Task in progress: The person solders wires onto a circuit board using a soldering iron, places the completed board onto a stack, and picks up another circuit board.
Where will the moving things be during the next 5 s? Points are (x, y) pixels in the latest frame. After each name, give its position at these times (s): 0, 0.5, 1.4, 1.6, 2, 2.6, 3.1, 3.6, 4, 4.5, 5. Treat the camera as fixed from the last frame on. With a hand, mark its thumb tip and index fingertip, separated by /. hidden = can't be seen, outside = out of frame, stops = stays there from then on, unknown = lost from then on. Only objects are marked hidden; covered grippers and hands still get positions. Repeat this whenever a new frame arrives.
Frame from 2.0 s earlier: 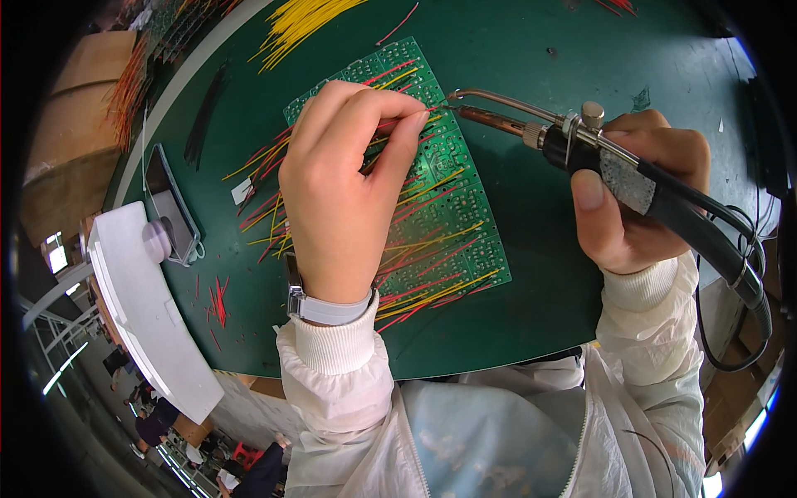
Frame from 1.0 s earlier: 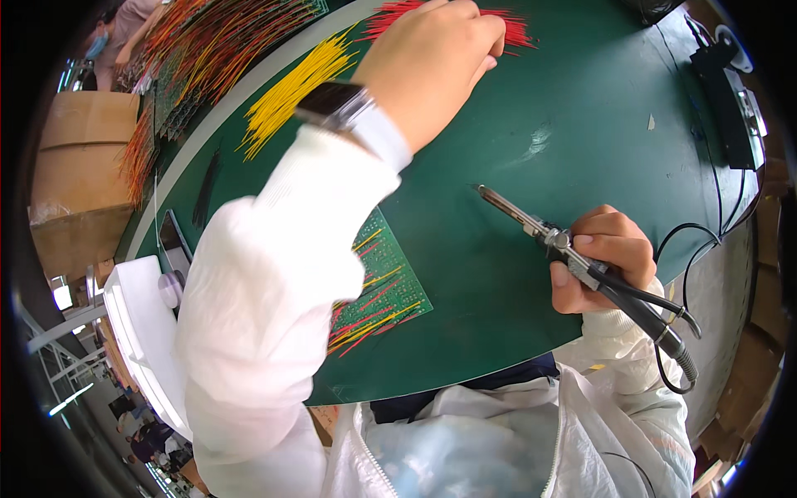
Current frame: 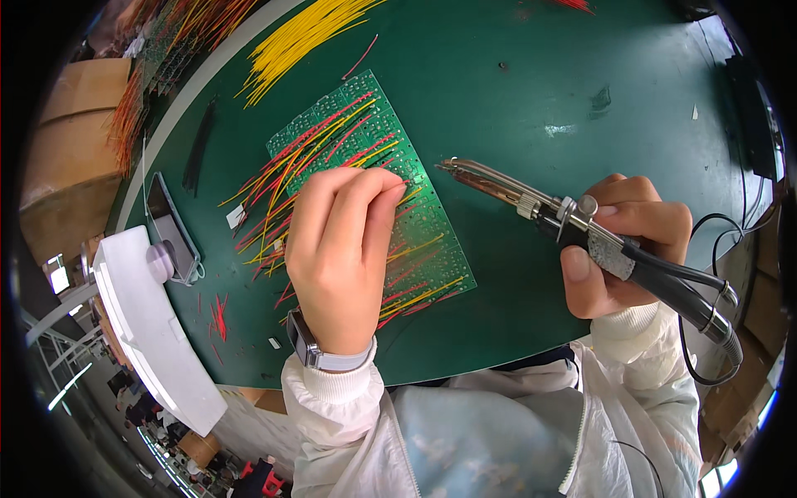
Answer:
soldering iron with solder feeder: (590, 242) (573, 239) (567, 244) (575, 245) (609, 254) (633, 281) (615, 288) (621, 284) (618, 263) (600, 280) (589, 285)
short red wire: (405, 183) (420, 181) (423, 177) (423, 178) (381, 194) stops
short red wire: hidden hidden hidden hidden hidden hidden hidden hidden (413, 208) (433, 225) (437, 224)
left hand: (389, 192)/(382, 180) (397, 189)/(392, 180) (401, 195)/(396, 184) (403, 194)/(398, 183) (390, 192)/(385, 163) outside outside unknown
right hand: (560, 259)/(616, 218) (543, 260)/(599, 214) (536, 265)/(588, 222) (541, 269)/(596, 220) (575, 274)/(636, 235) (582, 262)/(634, 243) (572, 251)/(615, 242) (570, 250)/(609, 239) (581, 260)/(627, 237) (567, 295)/(621, 259) (556, 301)/(609, 260)

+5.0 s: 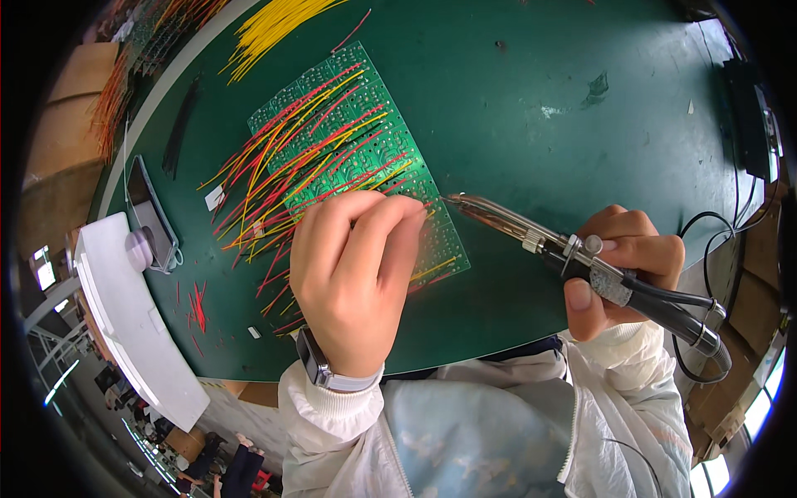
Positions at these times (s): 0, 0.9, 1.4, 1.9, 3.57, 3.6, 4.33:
soldering iron with solder feeder: (588, 270) (582, 274) (594, 276) (632, 272) (611, 293) (609, 299) (599, 312)
short red wire: (426, 205) (426, 204) (427, 203) (394, 218) stops
right hand: (552, 287)/(610, 244) (546, 294)/(598, 244) (560, 293)/(615, 254) (591, 270)/(647, 247) (573, 291)/(626, 268) (572, 300)/(624, 277) (565, 319)/(613, 292)

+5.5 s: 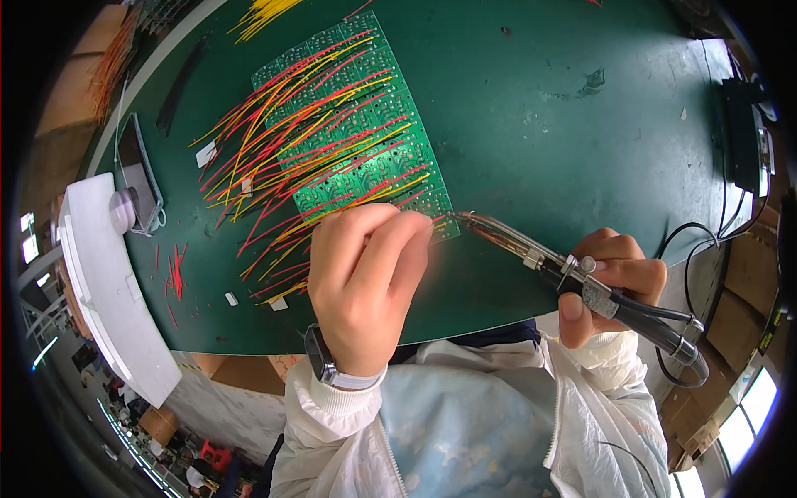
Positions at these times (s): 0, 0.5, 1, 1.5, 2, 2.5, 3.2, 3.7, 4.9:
soldering iron with solder feeder: (585, 289) (590, 293) (602, 272) (608, 264) (605, 261) (606, 267) (600, 270) (598, 269) (593, 268)
green circuit board with red and yellow wires: (355, 138) (355, 138) (355, 138) (334, 142) (298, 117) (50, 170) (113, 31) hidden hidden
short red wire: hidden (440, 218) (391, 235) hidden hidden hidden hidden hidden hidden
right hand: (550, 297)/(603, 269) (555, 299)/(609, 270) (572, 282)/(625, 258) (579, 269)/(622, 253) (576, 262)/(618, 247) (575, 268)/(615, 250) (570, 271)/(613, 256) (570, 268)/(612, 251) (561, 266)/(604, 249)

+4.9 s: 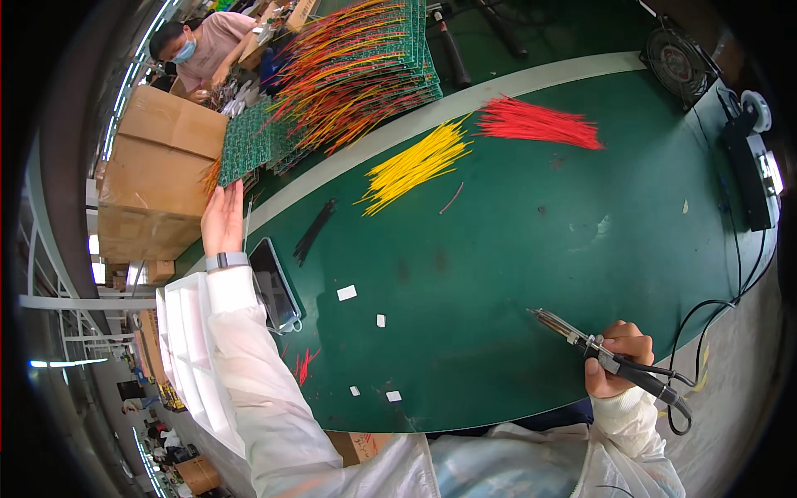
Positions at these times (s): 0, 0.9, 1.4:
soldering iron with solder feeder: (605, 357) (623, 333) (639, 313)
bare green circuit board: (249, 141) (447, 374) (503, 333)
left hand: (215, 188)/(224, 179) (398, 300)/(419, 303) (513, 262)/(511, 247)
right hand: (583, 360)/(611, 343) (601, 329)/(624, 320) (615, 297)/(635, 294)

